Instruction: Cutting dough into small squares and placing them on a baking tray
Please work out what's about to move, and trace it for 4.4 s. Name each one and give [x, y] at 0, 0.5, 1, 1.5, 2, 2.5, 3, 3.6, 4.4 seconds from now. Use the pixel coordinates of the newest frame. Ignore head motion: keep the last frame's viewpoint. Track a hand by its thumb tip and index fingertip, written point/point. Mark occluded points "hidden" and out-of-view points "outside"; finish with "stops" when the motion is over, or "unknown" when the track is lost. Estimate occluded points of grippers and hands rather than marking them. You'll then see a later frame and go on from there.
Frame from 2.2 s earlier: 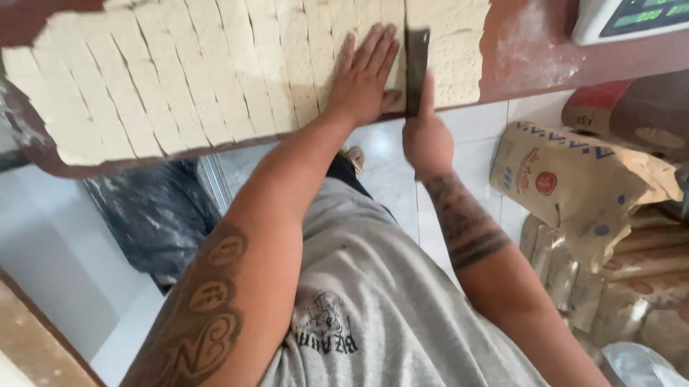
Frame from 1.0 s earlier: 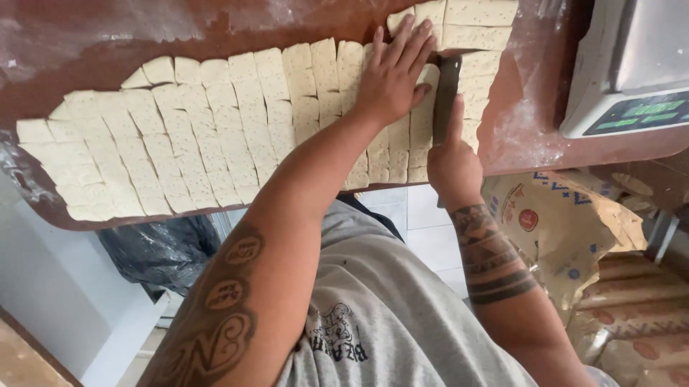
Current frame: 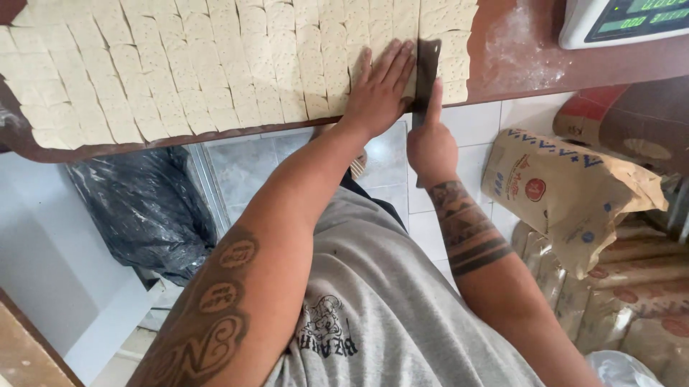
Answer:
steel cleaver: [425, 88] [468, 74] outside outside outside [453, 52] [448, 98] outside outside
left hand: [409, 99]/[415, 54] [422, 72]/[421, 18] outside outside [440, 28]/outside [438, 94]/[437, 42] [440, 83]/[436, 41] outside outside
right hand: [422, 135]/[442, 85] [456, 117]/[487, 68] outside outside [460, 15]/outside [458, 98]/[475, 37] [450, 146]/[466, 91] [497, 26]/outside outside

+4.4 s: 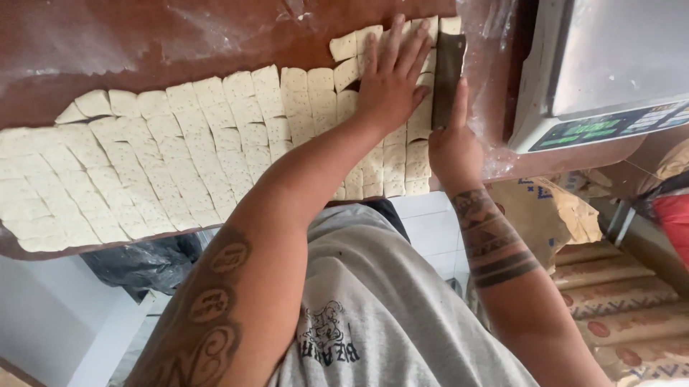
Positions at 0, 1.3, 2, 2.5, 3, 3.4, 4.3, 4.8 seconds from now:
steel cleaver: [447, 88] [448, 220] [468, 182] [501, 105] [535, 59] [537, 47] stops
lump of dough scraps: hidden hidden hidden hidden hidden hidden [455, 110] [447, 122]
left hand: [432, 87]/[432, 36] [412, 196]/[419, 170] [366, 213]/[371, 190] [354, 177]/[355, 161] [444, 62]/[451, 46] [440, 111]/[449, 79] [472, 139]/[465, 130] [397, 157]/[398, 150]
right hand: [444, 135]/[468, 84] [446, 231]/[463, 191] [464, 201]/[486, 175] [478, 143]/[500, 112] [483, 122]/[508, 90] [447, 164]/[452, 142] [460, 109]/[455, 111] [444, 126]/[455, 116]

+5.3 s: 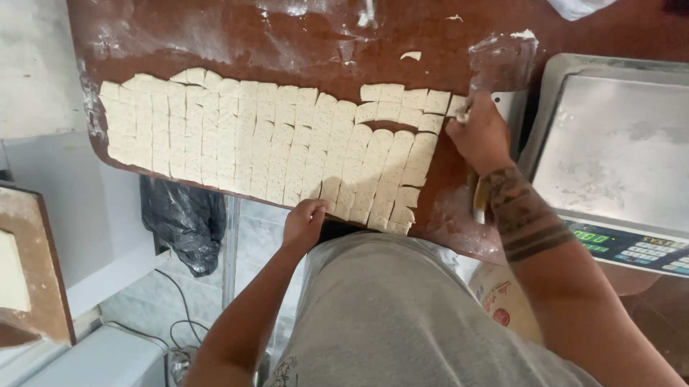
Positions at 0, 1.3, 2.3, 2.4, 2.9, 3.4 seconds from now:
lump of dough scraps: [459, 108] hidden [181, 92] [178, 103] [205, 142] [180, 126]
left hand: [323, 208]/[327, 204] [196, 255]/[207, 253] [155, 72]/[161, 71] [162, 87]/[161, 79] [146, 93]/[139, 85] [121, 100]/[112, 83]
right hand: [454, 125]/[468, 104] outside [168, 64]/[177, 95] [163, 84]/[177, 102] [195, 108]/[202, 125] [179, 94]/[177, 109]

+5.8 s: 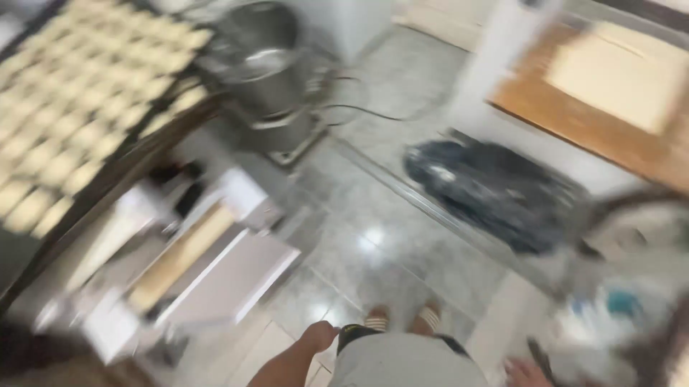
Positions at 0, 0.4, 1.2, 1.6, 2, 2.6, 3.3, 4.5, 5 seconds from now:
left hand: [341, 326]/[329, 337] [380, 277]/[368, 275] outside outside outside outside outside outside outside

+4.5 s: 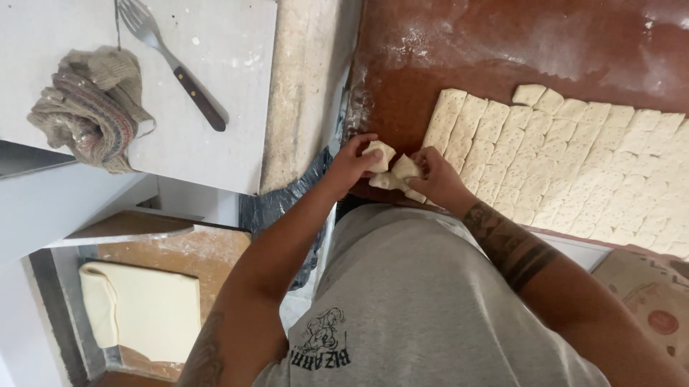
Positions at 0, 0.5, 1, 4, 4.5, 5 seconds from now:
small stack of dough squares: [378, 157] [371, 158] [367, 155] outside outside outside
large stack of dough squares: [406, 170] [411, 140] [439, 103] outside outside outside
left hand: [382, 151]/[375, 135] [376, 159]/[366, 132] [363, 148]/[359, 131] outside outside outside
right hand: [410, 183]/[417, 161] [416, 158]/[417, 120] [454, 99]/[454, 90] outside outside outside

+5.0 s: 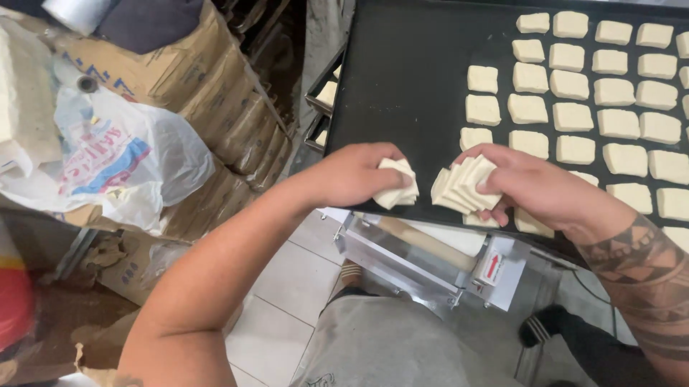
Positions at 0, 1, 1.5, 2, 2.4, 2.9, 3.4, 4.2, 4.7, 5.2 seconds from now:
small stack of dough squares: [396, 183] [392, 171] [392, 167] [395, 155] [393, 145] [398, 170] [400, 146] [394, 114] [407, 148] [414, 151]
large stack of dough squares: [466, 185] [448, 182] [446, 184] [440, 161] [438, 153] [439, 144] [447, 127] [442, 115] [440, 123] [451, 115]
left hand: [408, 180]/[404, 177] [393, 181]/[404, 160] [396, 181]/[413, 153] [393, 170]/[410, 132] [399, 155]/[408, 124] [401, 180]/[427, 165] [408, 159]/[429, 137] [401, 114]/[407, 97] [408, 156]/[416, 144] [409, 160]/[406, 149]
right hand: [483, 186]/[453, 173] [451, 193]/[443, 173] [452, 187]/[439, 184] [443, 182]/[438, 151] [442, 161]/[436, 149] [438, 154]/[431, 153] [446, 142]/[440, 127] [442, 124]/[434, 112] [445, 137]/[436, 115] [450, 120]/[457, 105]

